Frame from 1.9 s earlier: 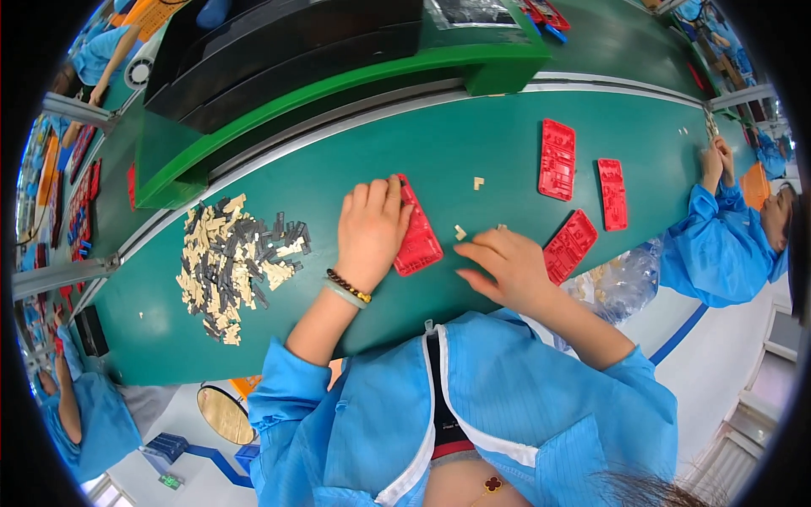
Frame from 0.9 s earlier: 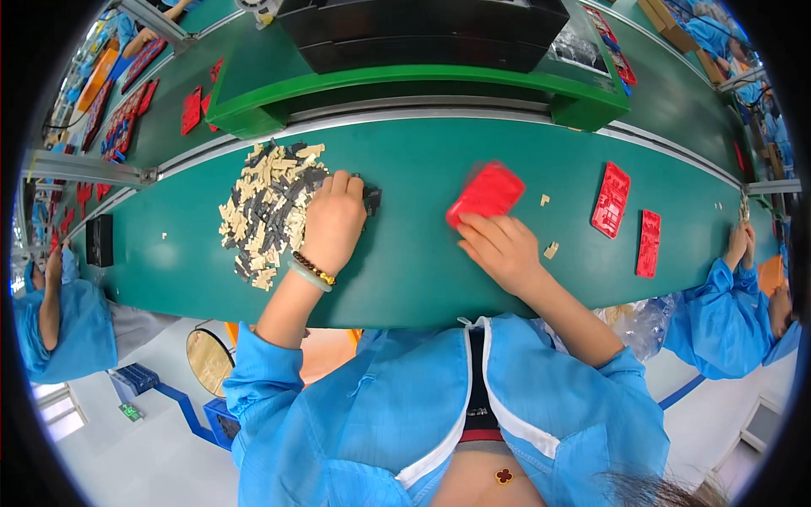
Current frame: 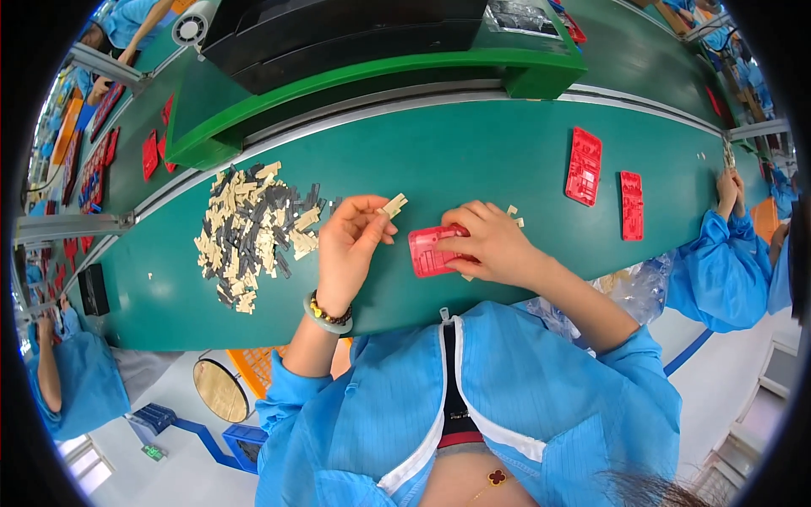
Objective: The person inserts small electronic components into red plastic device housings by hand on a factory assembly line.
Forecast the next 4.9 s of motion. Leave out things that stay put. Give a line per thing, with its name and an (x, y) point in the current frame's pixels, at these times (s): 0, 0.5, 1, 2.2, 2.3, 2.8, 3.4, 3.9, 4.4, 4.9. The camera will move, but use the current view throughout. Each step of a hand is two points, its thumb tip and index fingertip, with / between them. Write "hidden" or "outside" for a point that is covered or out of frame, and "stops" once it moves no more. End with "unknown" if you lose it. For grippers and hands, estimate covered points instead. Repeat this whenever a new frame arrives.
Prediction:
red plastic housing: (441, 250) (428, 229) (428, 229) (428, 229) (428, 229) (428, 229) (424, 236) (425, 236) (433, 231) (425, 232)
small black adhesive component: (393, 207) (424, 206) (463, 280) (429, 248) (434, 250) (426, 197) (407, 199) (403, 200) hidden hidden
left hand: (384, 220)/(382, 201) (415, 229)/(419, 221) (448, 282)/(450, 271) (417, 256)/(418, 247) (421, 258)/(422, 249) (406, 224)/(419, 196) (429, 255)/(421, 224) (428, 255)/(418, 227) (426, 223)/(415, 196) (421, 223)/(412, 192)
right hand: (454, 262)/(441, 244) (432, 205)/(430, 191) (489, 205)/(488, 196) (434, 257)/(441, 239) (437, 262)/(445, 245) (441, 226)/(440, 213) (412, 190)/(417, 193) (410, 199)/(414, 194) (447, 255)/(444, 235) (454, 277)/(443, 264)

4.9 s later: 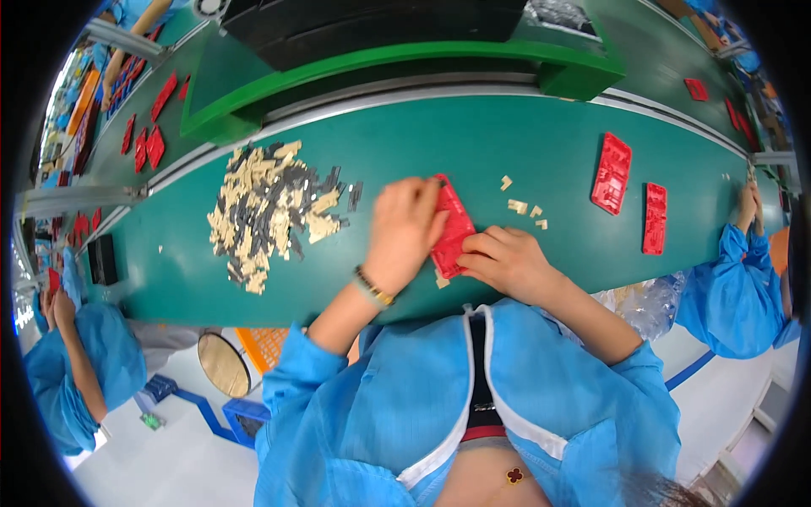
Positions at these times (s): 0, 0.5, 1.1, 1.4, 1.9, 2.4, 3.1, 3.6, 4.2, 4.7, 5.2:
red plastic housing: (447, 228) (273, 102) stops
red plastic housing: (611, 172) (564, 168) (491, 166) (455, 209) (452, 215) (461, 219) (461, 219) (461, 219) (457, 219) (459, 218) (464, 216)
small black adhesive component: hidden hidden (354, 180) (367, 180) (377, 182) (451, 201) (449, 201) (447, 202) (458, 173) (450, 178) (459, 178)
left hand: (442, 215)/(435, 183) (346, 192)/(342, 180) (354, 189)/(351, 175) (365, 190)/(360, 182) (373, 183)/(367, 179) (440, 218)/(429, 173) (457, 259)/(469, 243) (448, 210)/(452, 203) (459, 233)/(458, 199) (461, 229)/(459, 200) (460, 225)/(461, 194)
right hand: (472, 274)/(461, 259) (586, 136)/(569, 110) (477, 212)/(479, 190) (461, 259)/(454, 234) (467, 262)/(456, 248) (457, 188)/(452, 176) (519, 189)/(527, 181) (497, 263)/(502, 250) (464, 167)/(470, 174) (462, 171)/(469, 175) (480, 192)/(482, 183)

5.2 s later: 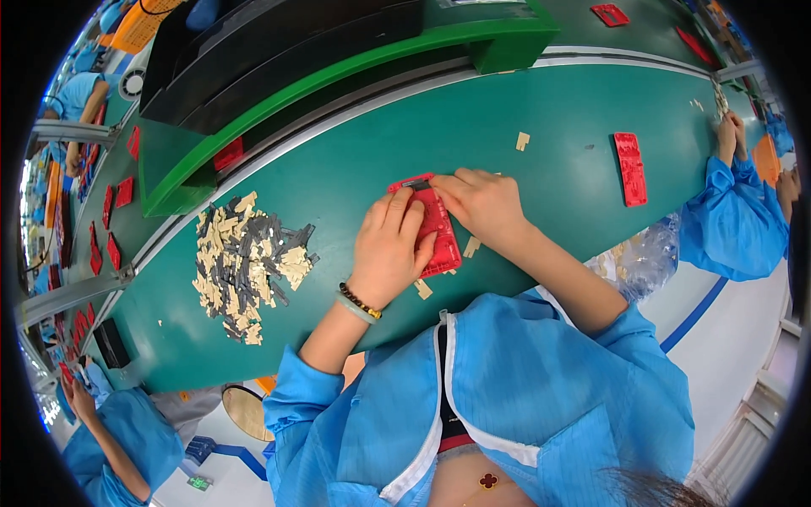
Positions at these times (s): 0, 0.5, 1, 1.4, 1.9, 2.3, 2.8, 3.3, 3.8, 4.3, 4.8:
red plastic housing: (427, 226) (424, 235) (243, 148) stops
red plastic housing: (630, 169) (630, 169) (630, 169) (626, 177) (358, 150) (300, 155) (408, 248) (408, 248) (408, 248) (408, 248) (409, 256)
small black adhesive component: hidden hidden hidden (272, 224) (348, 218) (349, 204) (415, 219) (429, 241) (443, 264) (414, 238) (384, 217)
left hand: (430, 232)/(422, 201) (434, 217)/(418, 179) (267, 251)/(237, 233) (264, 227)/(266, 228) (338, 217)/(341, 207) (347, 223)/(348, 212) (405, 222)/(408, 217) (442, 270)/(439, 261) (433, 281)/(433, 263) (405, 240)/(405, 226) (419, 268)/(400, 238)
right hand: (442, 193)/(442, 184) (460, 278)/(452, 263) (404, 122)/(383, 101) (637, 223)/(631, 200) (409, 203)/(401, 183) (350, 157)/(335, 145) (425, 229)/(416, 203) (444, 232)/(437, 228) (454, 273)/(462, 255) (484, 223)/(486, 216) (389, 210)/(394, 209)

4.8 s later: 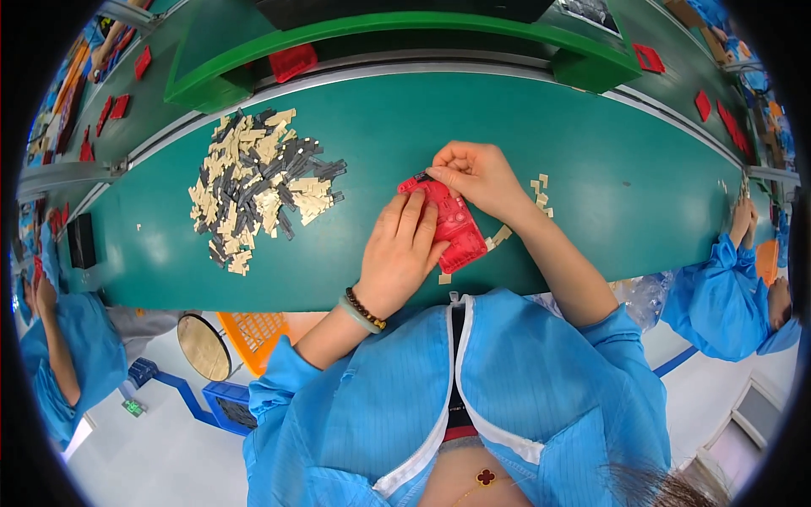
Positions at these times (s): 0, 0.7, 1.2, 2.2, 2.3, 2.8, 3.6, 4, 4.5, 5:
left hand: (440, 240)/(434, 203) (441, 239)/(433, 201) (433, 225)/(431, 192) (445, 265)/(445, 206) (537, 220)/(552, 172) (632, 273)/(633, 273) (556, 63)/(558, 47) (654, 169)/(660, 140) (633, 234)/(653, 212) (638, 233)/(659, 217)
right hand: (431, 173)/(435, 173) (429, 180)/(433, 176) (466, 203)/(465, 184) (403, 171)/(406, 127) (523, 258)/(537, 229) (652, 264)/(665, 249) (564, 62)/(573, 38) (629, 176)/(648, 157) (701, 120)/(713, 123) (696, 113)/(702, 118)

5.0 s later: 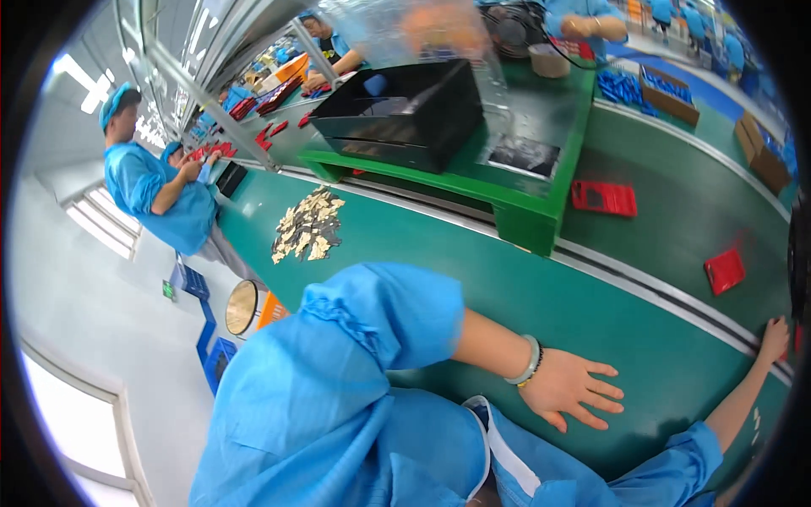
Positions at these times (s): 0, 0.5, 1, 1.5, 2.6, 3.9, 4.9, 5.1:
red plastic housing: hidden (706, 394) (404, 281) (403, 282) (369, 280) (369, 280) (369, 280) (379, 291)
small black adhesive component: hidden hidden hidden hidden (334, 249) (341, 291) (384, 246) (399, 262)
left hand: (562, 441)/(606, 437) (475, 452)/(512, 450) (348, 359)/(365, 359) (338, 327)/(345, 320) (327, 258)/(324, 249) (336, 296)/(337, 284) (358, 263)/(364, 245) (378, 301)/(385, 276)
right hand: (775, 326)/(781, 332) (682, 383)/(696, 373) (374, 319)/(376, 300) (378, 317)/(374, 303) (352, 258)/(360, 243) (342, 305)/(349, 292) (384, 252)/(390, 253) (402, 258)/(405, 265)

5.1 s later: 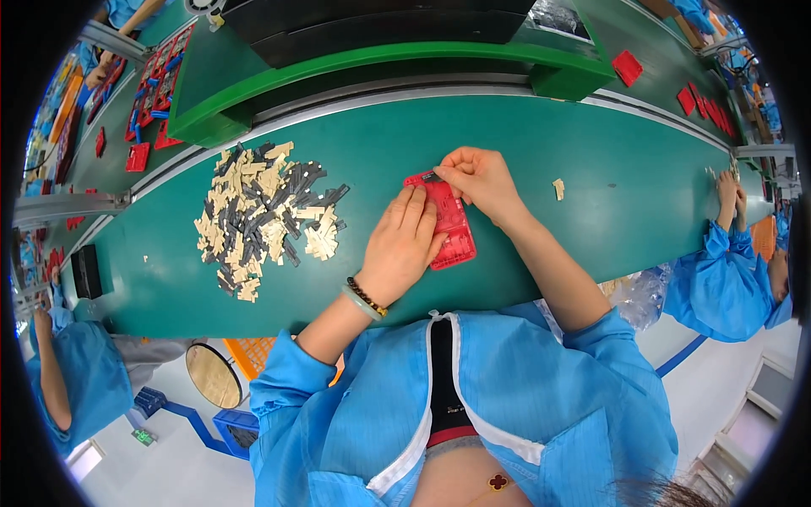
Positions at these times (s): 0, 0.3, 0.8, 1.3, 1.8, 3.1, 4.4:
left hand: (438, 233)/(432, 200) (437, 232)/(433, 199) (438, 233)/(433, 203) (434, 231)/(434, 202) (445, 201)/(440, 169) (265, 244)/(257, 230) (425, 228)/(411, 196)
right hand: (435, 169)/(440, 174) (433, 169)/(437, 173) (436, 171)/(441, 175) (441, 180)/(444, 174) (463, 264)/(460, 242) (688, 117)/(690, 113) (439, 210)/(432, 200)

